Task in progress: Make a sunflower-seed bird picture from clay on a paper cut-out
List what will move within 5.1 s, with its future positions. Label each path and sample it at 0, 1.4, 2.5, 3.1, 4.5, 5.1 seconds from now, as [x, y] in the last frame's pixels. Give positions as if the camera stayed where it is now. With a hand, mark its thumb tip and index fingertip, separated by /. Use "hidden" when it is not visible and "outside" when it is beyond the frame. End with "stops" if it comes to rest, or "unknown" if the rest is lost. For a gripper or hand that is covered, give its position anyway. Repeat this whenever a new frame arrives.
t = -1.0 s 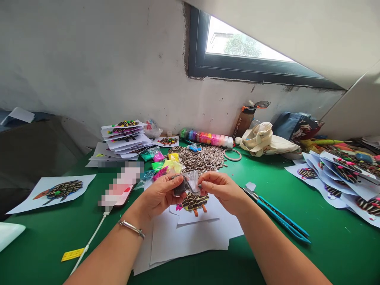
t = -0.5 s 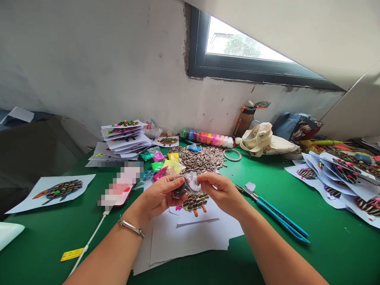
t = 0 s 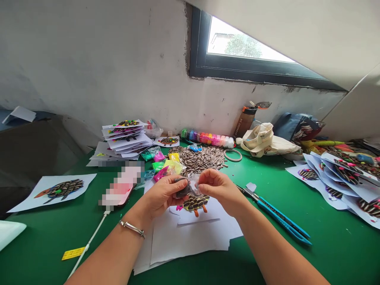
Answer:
bag of dark grey clay: [185, 188] [154, 167] [156, 165] [157, 176] stops
bag of magenta clay: [161, 174] [161, 174] [160, 180] [179, 179] [179, 200] [182, 206]
left hand: [191, 181]/[188, 183] [166, 168]/[159, 161] [160, 169]/[156, 157] [187, 178]/[186, 172] [193, 187]/[188, 197] [196, 188]/[185, 202]
right hand: [198, 187]/[200, 183] [199, 179]/[198, 183] [175, 172]/[176, 178] [193, 182]/[196, 188] [190, 193]/[188, 188] [197, 194]/[193, 200]

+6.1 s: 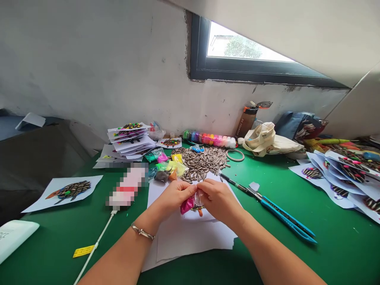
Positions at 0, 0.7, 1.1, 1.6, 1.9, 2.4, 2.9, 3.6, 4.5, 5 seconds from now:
bag of magenta clay: [189, 204] [189, 201] [170, 183] [170, 181] [170, 177] [163, 176] stops
small piece of magenta clay: hidden hidden [205, 179] [204, 180] [204, 176] [197, 184] [198, 186] [196, 188] hidden hidden
left hand: [201, 186]/[193, 201] [199, 185]/[190, 198] [175, 167]/[173, 180] [174, 166]/[175, 175] [171, 168]/[171, 169] [197, 181]/[197, 183] [202, 187]/[200, 193] [199, 182]/[196, 190] stops
right hand: [203, 191]/[201, 199] [206, 191]/[200, 194] [205, 181]/[202, 180] [204, 180]/[202, 181] [204, 179]/[202, 175] [197, 186]/[195, 182] [193, 189]/[190, 187] [195, 191]/[191, 180] [199, 185]/[194, 192] [199, 187]/[194, 189]

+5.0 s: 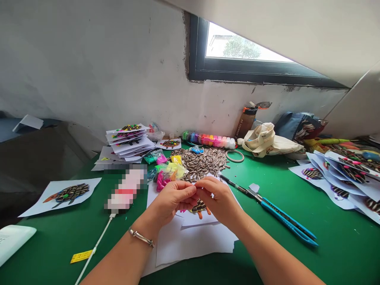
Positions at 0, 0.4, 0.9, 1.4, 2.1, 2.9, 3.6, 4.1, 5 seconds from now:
small piece of magenta clay: hidden hidden [195, 188] [196, 189] [195, 187] [196, 189] [204, 182] [207, 177] [204, 182]
left hand: [199, 187]/[198, 193] [198, 188]/[195, 196] [198, 188]/[194, 193] [198, 190]/[195, 191] [196, 188]/[194, 188] [197, 186]/[194, 190] [195, 182]/[189, 190] [193, 181]/[189, 185] unknown
right hand: [199, 189]/[193, 192] [199, 191]/[195, 196] [198, 192]/[194, 194] [200, 192]/[196, 198] [201, 190]/[194, 193] [200, 187]/[196, 190] [205, 182]/[206, 186] [209, 181]/[206, 181] [209, 185]/[204, 188]

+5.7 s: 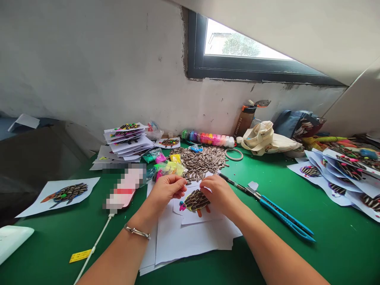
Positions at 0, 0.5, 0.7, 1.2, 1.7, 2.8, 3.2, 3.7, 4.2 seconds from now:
small piece of magenta clay: [201, 187] [200, 186] [201, 188] [201, 189] [201, 191] [198, 194] stops
left hand: [191, 180]/[186, 185] [190, 179]/[186, 185] [190, 180]/[186, 185] [191, 179]/[188, 184] [191, 180]/[189, 184] [191, 180]/[188, 184] [197, 188]/[197, 180] [193, 179]/[192, 181] [189, 178]/[187, 181]
right hand: [204, 188]/[202, 194] [203, 187]/[200, 196] [210, 189]/[199, 192] [210, 191]/[199, 194] [207, 190]/[201, 197] [203, 192]/[199, 194] [195, 192]/[189, 191] [203, 188]/[198, 192] [205, 203]/[206, 209]

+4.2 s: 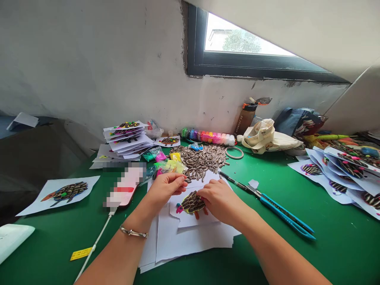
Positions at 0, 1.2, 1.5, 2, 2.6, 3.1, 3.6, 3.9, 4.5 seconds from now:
bag of bright green clay: [159, 165] [159, 165] [159, 165] [159, 165] [159, 165] [159, 165] [161, 151] [161, 142] [189, 180]
left hand: [189, 176]/[187, 179] [189, 177]/[186, 179] [187, 177]/[184, 178] [179, 180]/[181, 187] [176, 185]/[178, 192] [178, 187]/[181, 193] [181, 187]/[186, 183] [179, 184]/[180, 192] [189, 175]/[194, 181]
right hand: [205, 201]/[206, 208] [207, 199]/[207, 207] [210, 200]/[208, 210] [206, 183]/[196, 188] [161, 163]/[156, 161] [167, 155]/[165, 155] [160, 172]/[154, 168] [161, 148]/[162, 138] [195, 187]/[190, 167]

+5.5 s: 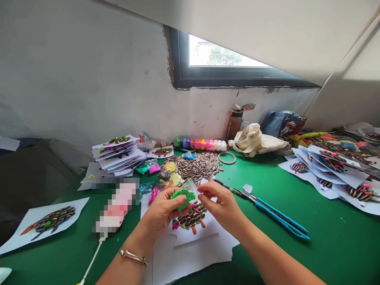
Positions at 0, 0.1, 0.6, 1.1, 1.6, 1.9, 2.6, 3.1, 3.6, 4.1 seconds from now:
bag of bright green clay: [183, 197] [184, 197] [186, 200] [184, 200] [185, 204] [184, 204] [184, 206] [186, 207] stops
left hand: [189, 196]/[188, 193] [190, 197]/[188, 193] [192, 198]/[190, 196] [195, 199]/[191, 200] [197, 201]/[191, 207] [196, 200]/[190, 205] [196, 200]/[190, 207] [193, 204]/[192, 207] [192, 210]/[191, 206] [191, 203]/[191, 211]
right hand: [200, 195]/[198, 194] [200, 195]/[197, 193] [199, 198]/[199, 196] [198, 200]/[197, 202] [200, 202]/[206, 209] [198, 203]/[195, 201] [196, 201]/[197, 210] [199, 196]/[205, 204] [199, 197]/[203, 204] [199, 201]/[204, 208]

